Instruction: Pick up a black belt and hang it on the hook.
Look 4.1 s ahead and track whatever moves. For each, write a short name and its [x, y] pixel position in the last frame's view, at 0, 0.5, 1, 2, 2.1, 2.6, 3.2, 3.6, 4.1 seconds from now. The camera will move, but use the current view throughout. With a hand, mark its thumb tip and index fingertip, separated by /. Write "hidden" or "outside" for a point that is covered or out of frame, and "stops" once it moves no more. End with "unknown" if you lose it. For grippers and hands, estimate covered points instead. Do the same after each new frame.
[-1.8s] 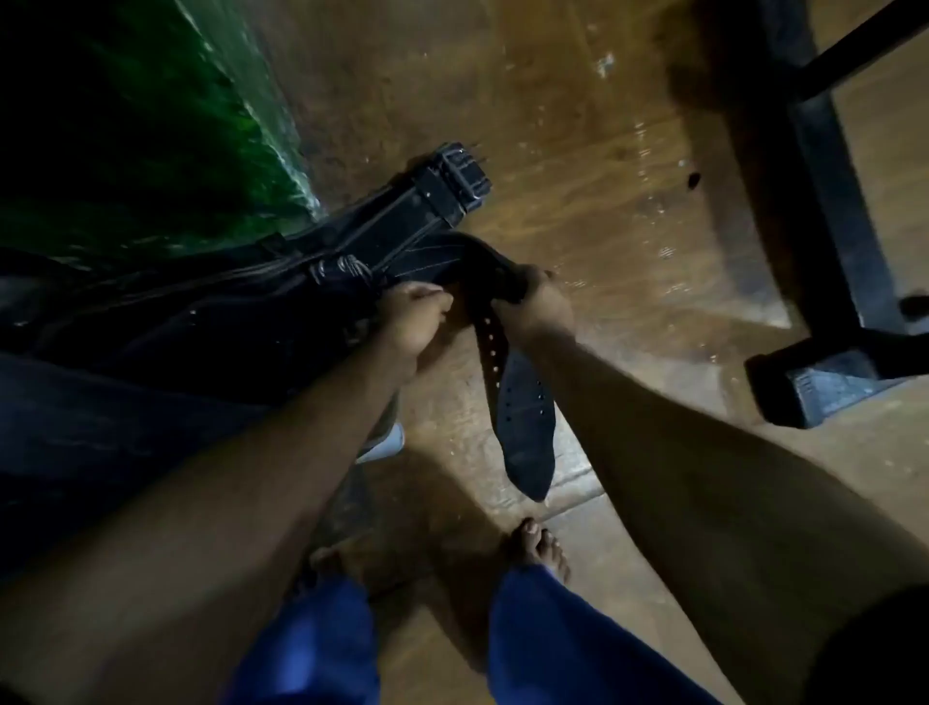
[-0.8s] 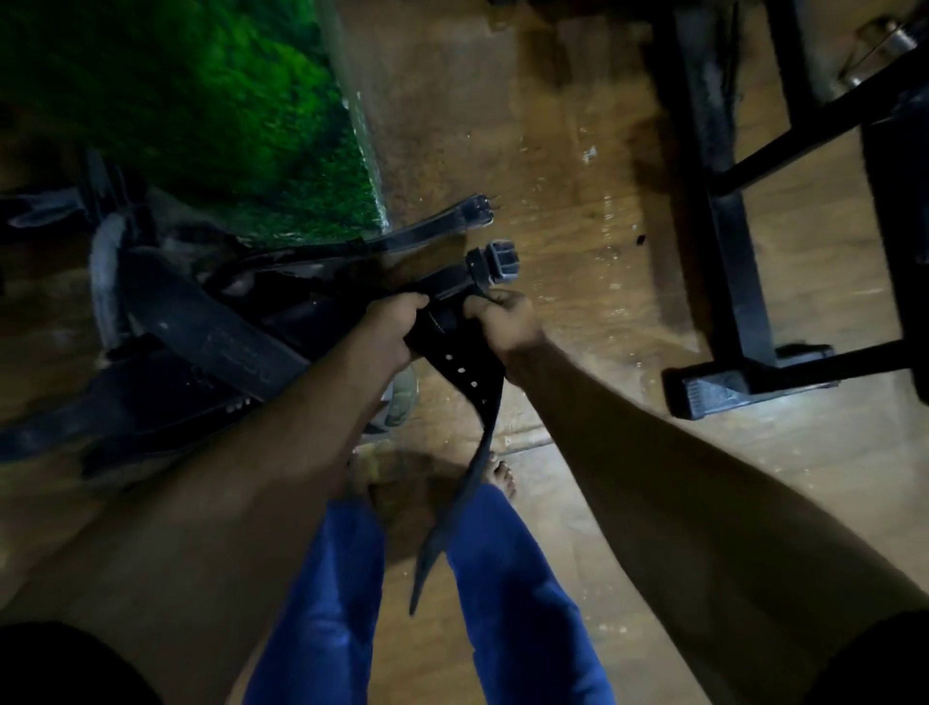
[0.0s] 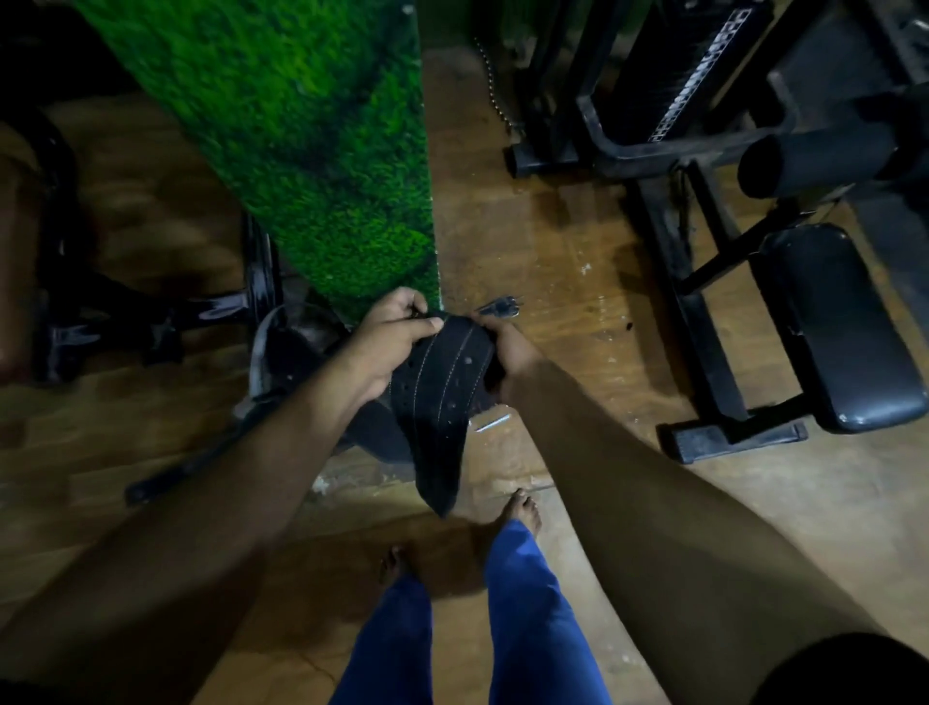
wide black belt with red USI logo: [443, 363] [345, 369] outside [44, 444] outside outside hidden hidden hidden
left hand: [436, 327]/[426, 316] [333, 272]/[343, 294] outside unknown
right hand: [467, 316]/[452, 336] [340, 317]/[335, 332] outside unknown

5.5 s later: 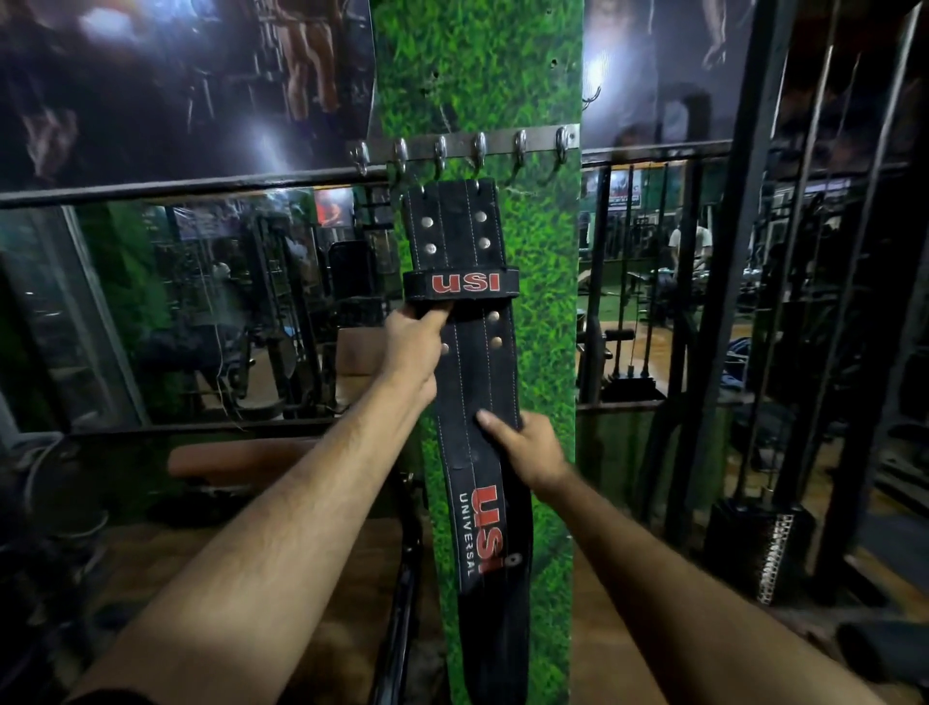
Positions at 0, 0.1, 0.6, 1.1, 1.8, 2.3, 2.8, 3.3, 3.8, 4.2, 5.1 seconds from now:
wide black belt with red USI logo: [489, 526] [492, 539] [488, 547] [478, 557] [450, 626] [542, 590] [573, 497] [558, 451] [556, 460] [561, 455] [543, 470]
left hand: [459, 303]/[461, 300] [457, 310]/[458, 309] [442, 316]/[439, 315] [436, 353]/[434, 348] [451, 436]/[451, 401] [487, 321]/[503, 337] [530, 245]/[544, 254] [546, 155]/[553, 172] [543, 210]/[557, 219] [569, 280]/[563, 300] [545, 509]/[541, 512]
right hand: [481, 419]/[477, 421] [483, 452]/[481, 466] [470, 451]/[469, 444] [472, 499]/[482, 502] [484, 363]/[481, 369] [534, 343]/[532, 343] [588, 250]/[584, 259] [600, 166]/[591, 192] [598, 216]/[577, 240] [582, 318]/[575, 316] [558, 505]/[577, 516]

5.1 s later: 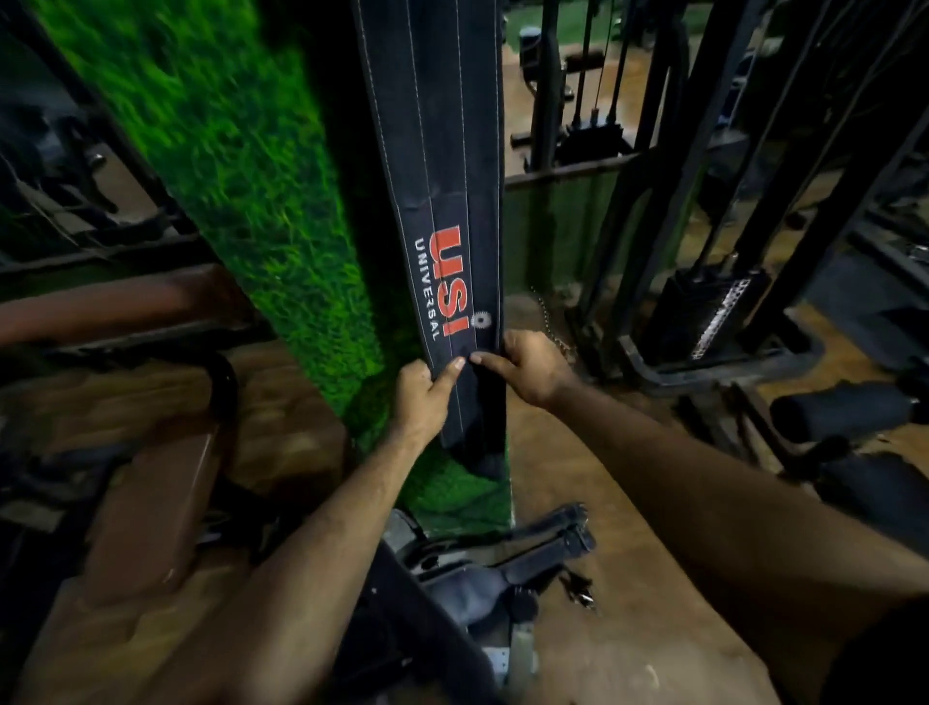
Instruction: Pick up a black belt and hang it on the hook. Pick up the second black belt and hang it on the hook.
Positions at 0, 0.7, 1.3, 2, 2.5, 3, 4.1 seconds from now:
plain black belt with white stitching: [367, 531] [367, 531] [367, 531] [367, 531] [367, 531] [367, 531] [324, 493]
left hand: [457, 361]/[455, 363] [476, 452]/[457, 471] [450, 538]/[446, 542] [432, 609]/[433, 628] [361, 581]/[362, 578] [348, 568]/[345, 576] [288, 527]/[293, 523]
right hand: [474, 356]/[501, 371] [486, 441]/[507, 458] [487, 520]/[492, 534] [452, 588]/[451, 596] [390, 574]/[385, 578] [349, 567]/[347, 568] [307, 527]/[305, 529]

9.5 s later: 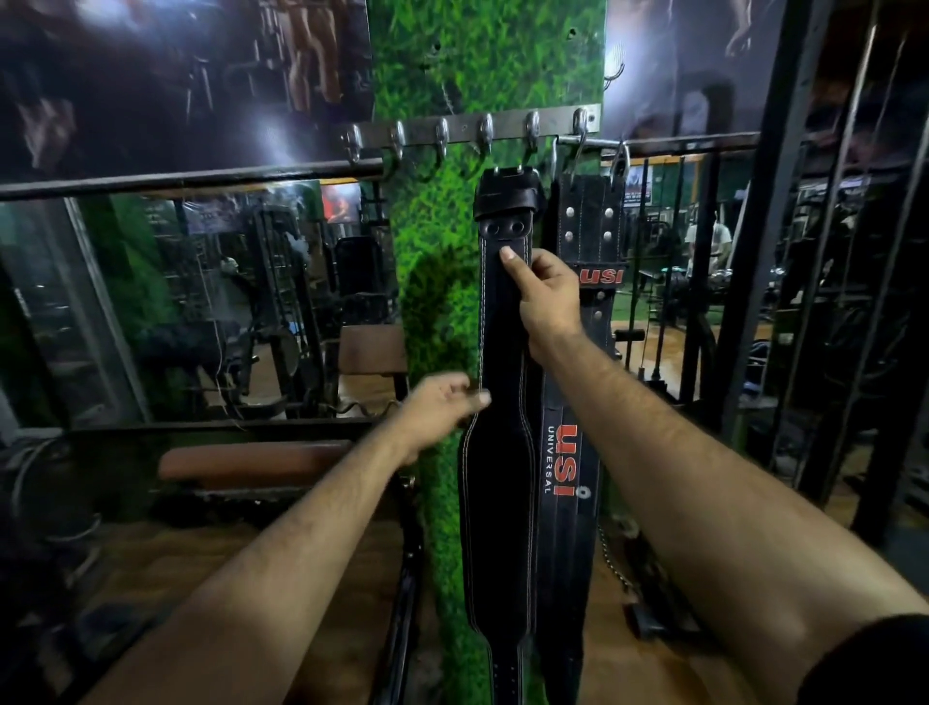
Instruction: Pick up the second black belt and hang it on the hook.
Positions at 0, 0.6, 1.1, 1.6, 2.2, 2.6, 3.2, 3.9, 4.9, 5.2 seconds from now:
plain black belt with white stitching: [499, 516] [474, 564] [481, 560] [491, 551] [466, 551] [436, 551] [508, 515] [523, 496] [530, 485] [523, 507]
left hand: [487, 396]/[475, 405] [464, 296]/[464, 304] [443, 293]/[451, 293] [443, 284]/[452, 287] [437, 285]/[437, 278] [456, 286]/[462, 268] [472, 172]/[452, 194] [482, 169]/[493, 180] [520, 190]/[528, 213] [527, 259]/[532, 257]
right hand: [500, 255]/[503, 270] [472, 349]/[473, 369] [447, 448]/[476, 452] [448, 452]/[477, 463] [462, 301]/[462, 292] [473, 241]/[469, 250] [493, 220]/[512, 190] [522, 219]/[527, 182] [528, 243]/[541, 217] [526, 294]/[549, 306]

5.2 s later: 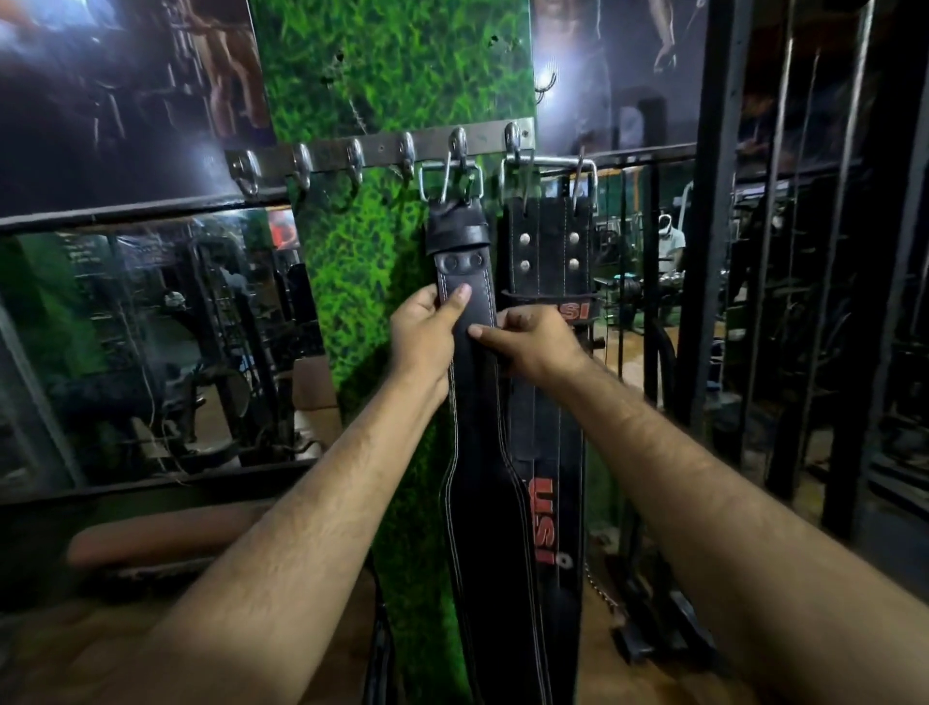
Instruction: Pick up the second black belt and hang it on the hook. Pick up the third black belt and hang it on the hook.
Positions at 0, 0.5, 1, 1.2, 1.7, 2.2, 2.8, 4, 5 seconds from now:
plain black belt with white stitching: [491, 574] [504, 556] [488, 531] [480, 524] [495, 544] [507, 593] [544, 648] stops
left hand: [467, 293]/[472, 291] [486, 457]/[482, 463] [481, 545]/[465, 554] [472, 575]/[459, 586] [486, 671]/[464, 676] outside outside outside outside
right hand: [469, 333]/[497, 347] [490, 469]/[498, 479] [490, 545]/[492, 535] [487, 571]/[486, 562] [491, 672]/[495, 666] outside outside outside outside

